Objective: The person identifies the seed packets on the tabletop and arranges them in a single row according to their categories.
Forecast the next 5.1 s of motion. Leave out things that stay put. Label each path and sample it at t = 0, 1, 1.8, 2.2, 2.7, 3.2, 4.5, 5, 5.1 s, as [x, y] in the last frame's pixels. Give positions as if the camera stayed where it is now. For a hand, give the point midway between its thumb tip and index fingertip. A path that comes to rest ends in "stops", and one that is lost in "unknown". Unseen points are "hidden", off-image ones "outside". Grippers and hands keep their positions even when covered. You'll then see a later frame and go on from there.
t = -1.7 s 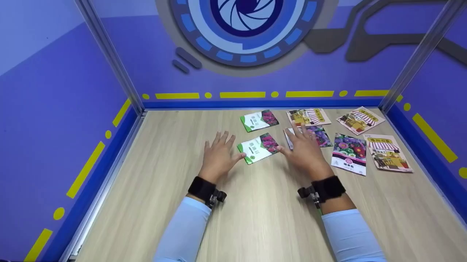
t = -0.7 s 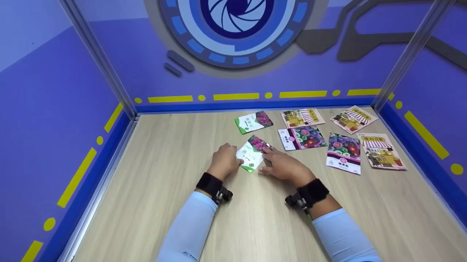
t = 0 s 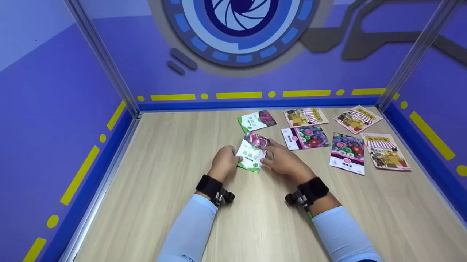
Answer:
green and white lupine seed packet: [252, 151] [256, 134] [259, 129] [259, 127] [258, 128] [258, 129] [257, 131] [248, 140] [248, 143]
left hand: [241, 161] [244, 150] [248, 146] [246, 143] [246, 142] [246, 142] [245, 143] [237, 150] [237, 152]
right hand: [264, 156] [268, 141] [271, 136] [272, 135] [272, 135] [273, 136] [270, 137] [264, 146] [264, 147]

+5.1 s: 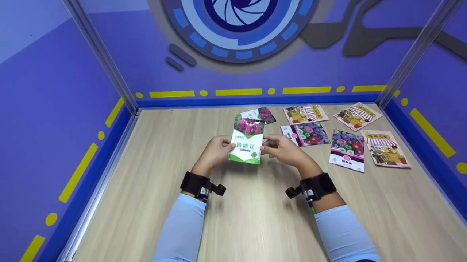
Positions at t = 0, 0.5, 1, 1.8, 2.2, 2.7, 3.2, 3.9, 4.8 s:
green and white lupine seed packet: [247, 140] [239, 151] [230, 151] [213, 146] [192, 144] [179, 143] [175, 143] stops
green and white lupine seed packet: [258, 116] [258, 116] [258, 116] [258, 116] [258, 116] [258, 116] [258, 116] [255, 118] [250, 146]
left hand: [236, 149] [229, 157] [220, 154] [219, 156] [199, 154] [182, 153] [176, 155] [194, 144] [242, 151]
right hand: [263, 144] [259, 153] [262, 162] [262, 161] [262, 160] [259, 157] [254, 140] [250, 136] [259, 159]

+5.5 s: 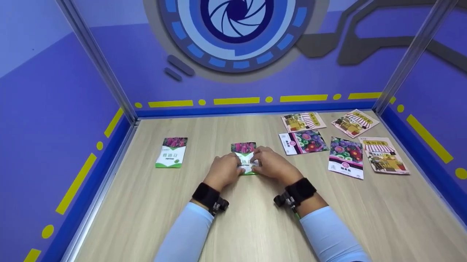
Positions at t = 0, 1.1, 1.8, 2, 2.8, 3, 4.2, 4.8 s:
green and white lupine seed packet: [172, 152] [172, 152] [172, 152] [172, 152] [159, 154] stops
green and white lupine seed packet: [244, 158] [222, 155] [202, 151] [198, 151] [185, 150] stops
left hand: [244, 171] [227, 169] [208, 164] [202, 162] [189, 161] [188, 161] [186, 161] [209, 157]
right hand: [255, 169] [254, 171] [254, 172] [255, 172] [255, 172] [255, 172] [275, 150] [296, 157]

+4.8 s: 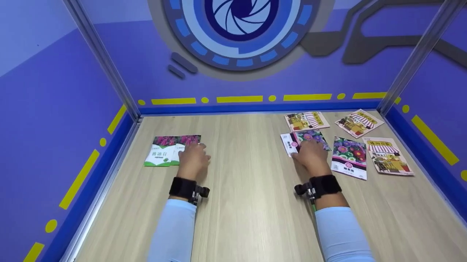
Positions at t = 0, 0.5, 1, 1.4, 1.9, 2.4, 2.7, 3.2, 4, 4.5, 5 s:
multicolored flower seed packet: [306, 142] [275, 152] [245, 155] [239, 154] [230, 151] [224, 150] [219, 149] [214, 148] stops
multicolored flower seed packet: [350, 157] [350, 157] [350, 157] [350, 157] [350, 157] [350, 157] [350, 157] [350, 157] [348, 157] [334, 157] [307, 158]
left hand: [211, 155] [239, 162] [246, 170] [242, 171] [235, 168] [228, 166] [224, 165] [219, 163] stops
right hand: [299, 156] [281, 166] [256, 168] [252, 172] [247, 173] [248, 173] [250, 175] [277, 157] [334, 157] [325, 164] [301, 166]

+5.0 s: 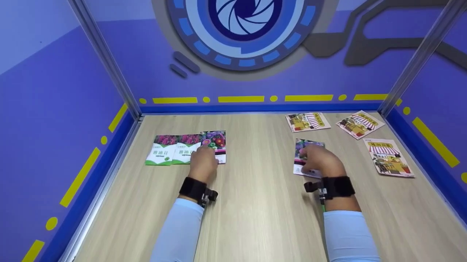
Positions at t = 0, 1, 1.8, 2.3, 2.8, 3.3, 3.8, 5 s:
multicolored flower seed packet: [309, 158] [272, 153] [258, 149] [249, 147] [244, 145] stops
left hand: [218, 162] [224, 165] [251, 171] [248, 173] [241, 173] [241, 173] [239, 173] [250, 178]
right hand: [302, 166] [280, 166] [266, 164] [265, 167] [261, 168] [259, 169] [258, 168] [290, 141]

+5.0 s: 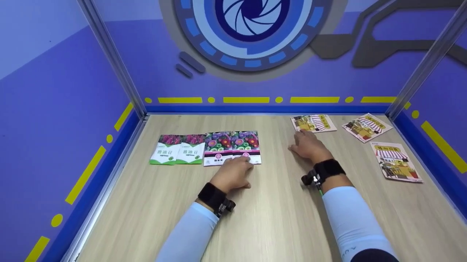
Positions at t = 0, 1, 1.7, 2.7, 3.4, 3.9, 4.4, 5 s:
yellow striped-awning seed packet: [314, 124] [291, 138] [278, 148] stops
left hand: [254, 180] [251, 179] [252, 178] [252, 178] [254, 178] [268, 175] [270, 176] [274, 174]
right hand: [295, 142] [295, 153] [284, 161] [277, 158] [286, 157] [309, 151] [338, 146] [344, 144]

